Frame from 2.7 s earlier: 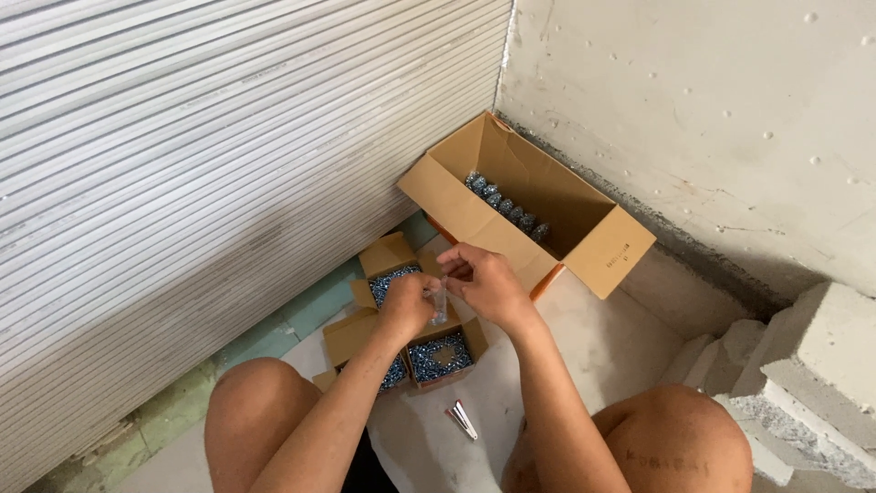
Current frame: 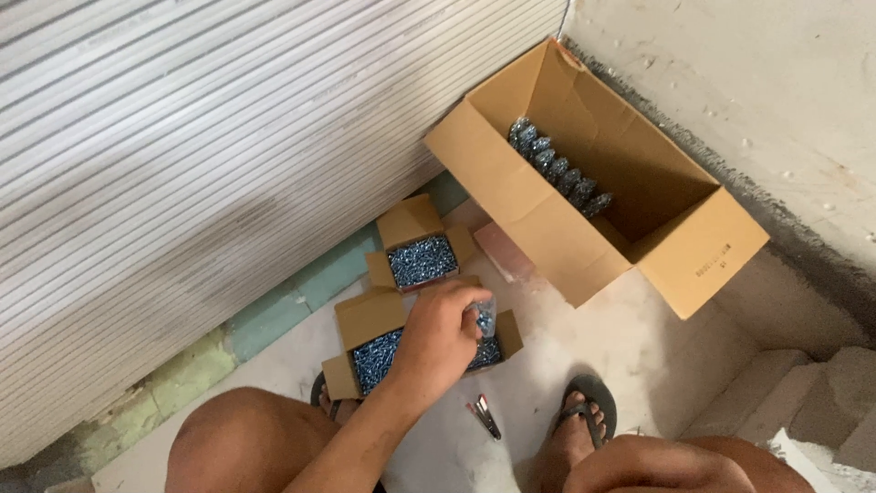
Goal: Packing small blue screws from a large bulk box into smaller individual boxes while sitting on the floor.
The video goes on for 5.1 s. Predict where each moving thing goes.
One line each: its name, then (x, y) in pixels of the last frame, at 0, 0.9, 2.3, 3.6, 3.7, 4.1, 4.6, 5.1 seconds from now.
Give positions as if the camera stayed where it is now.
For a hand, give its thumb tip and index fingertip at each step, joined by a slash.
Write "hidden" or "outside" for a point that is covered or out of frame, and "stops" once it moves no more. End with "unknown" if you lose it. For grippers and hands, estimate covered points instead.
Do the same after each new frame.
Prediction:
small clear plastic bag of screws: (485, 316) (445, 318) (454, 316) (463, 322) (472, 325) (471, 313) (466, 317) (445, 334)
left hand: (467, 318)/(486, 299) (437, 321)/(450, 297) (446, 323)/(459, 297) (459, 326)/(470, 304) (466, 327)/(479, 304) (460, 304)/(478, 297) (455, 314)/(470, 299) (436, 337)/(447, 314)

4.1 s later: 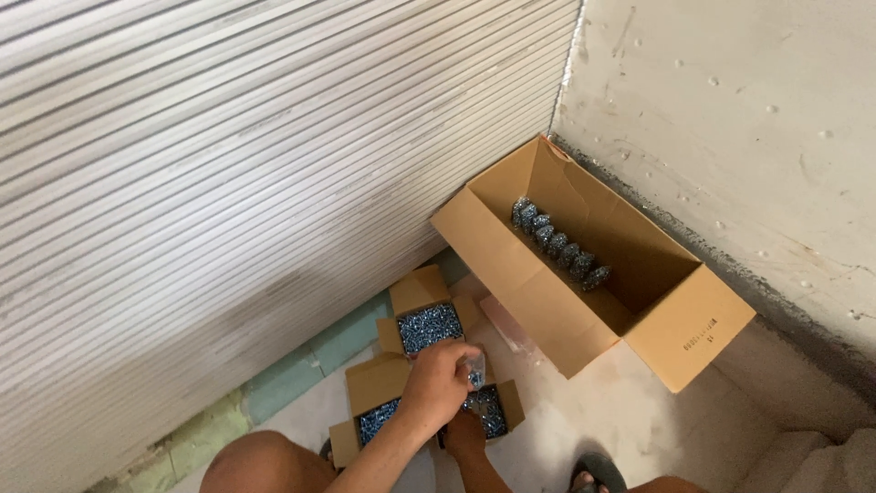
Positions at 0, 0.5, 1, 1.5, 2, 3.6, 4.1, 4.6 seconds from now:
small clear plastic bag of screws: (475, 371) (471, 375) (450, 390) (447, 406) (454, 394) (456, 349) (455, 354) (434, 374)
left hand: (466, 363)/(482, 356) (460, 371)/(475, 358) (441, 391)/(452, 370) (442, 397)/(455, 381) (450, 381)/(458, 376) (444, 343)/(460, 331) (446, 351)/(460, 334) (424, 376)/(437, 350)
right hand: (451, 430)/(449, 428) (461, 426)/(452, 425) (472, 412)/(474, 402) (452, 383)/(447, 365) (454, 373)/(446, 356) unknown

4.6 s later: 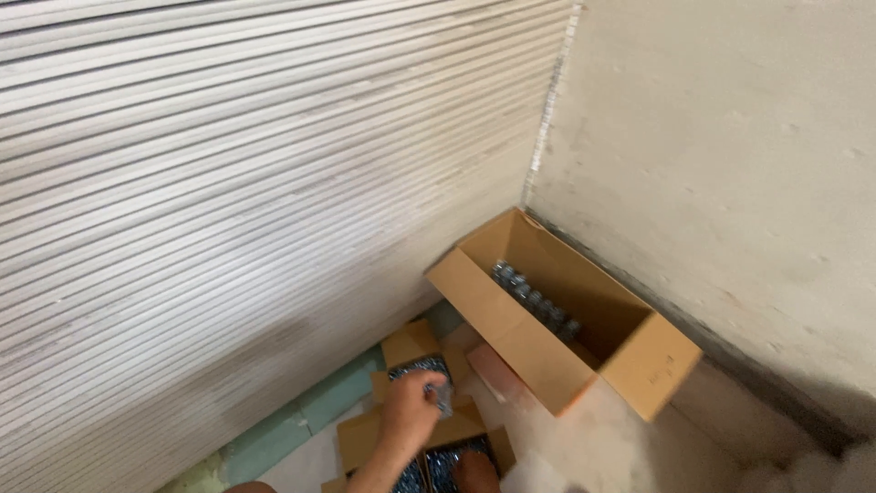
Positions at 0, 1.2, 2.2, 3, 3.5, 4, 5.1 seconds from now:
small clear plastic bag of screws: (442, 398) (447, 406) (443, 409) (473, 435) (454, 423) (449, 404) (458, 411)
left hand: (433, 400)/(444, 376) (439, 403)/(451, 386) (434, 413)/(443, 387) (469, 433)/(477, 408) (447, 422)/(458, 404) (440, 406)/(453, 391) (449, 414)/(461, 398)
right hand: (452, 462)/(461, 465) (454, 469)/(458, 469) (438, 462)/(444, 472) (485, 428)/(488, 411) (469, 401)/(468, 390) (450, 442)/(454, 450) (458, 460)/(462, 467)

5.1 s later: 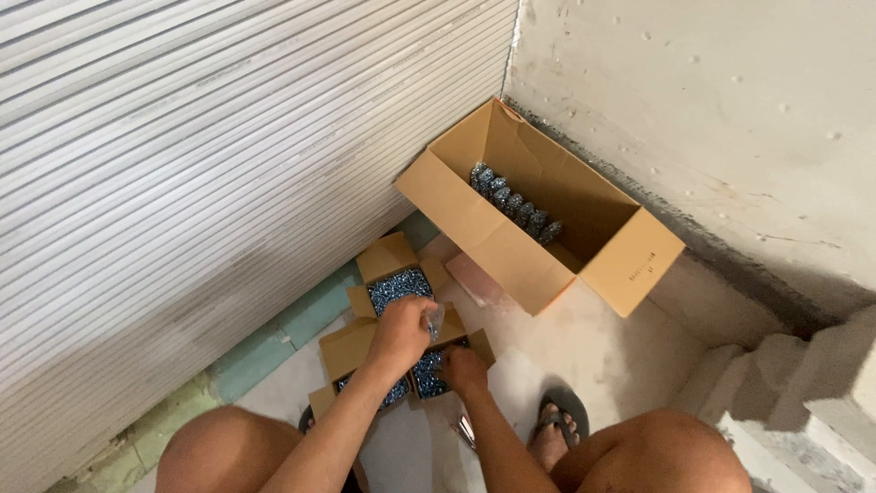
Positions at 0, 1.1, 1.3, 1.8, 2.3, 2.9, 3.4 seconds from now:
small clear plastic bag of screws: (434, 322) (433, 332) (432, 329) (435, 318) (434, 314) (439, 318) (448, 340)
left hand: (424, 325)/(436, 308) (427, 319)/(437, 312) (428, 316)/(437, 311) (436, 309)/(441, 300) (429, 307)/(437, 295) (428, 325)/(441, 306) (428, 345)/(439, 351)
right hand: (441, 363)/(445, 369) (428, 320)/(425, 309) (430, 315)/(425, 306) (434, 306)/(434, 300) (440, 296)/(435, 289) (449, 362)/(453, 354) (447, 376)/(449, 369)

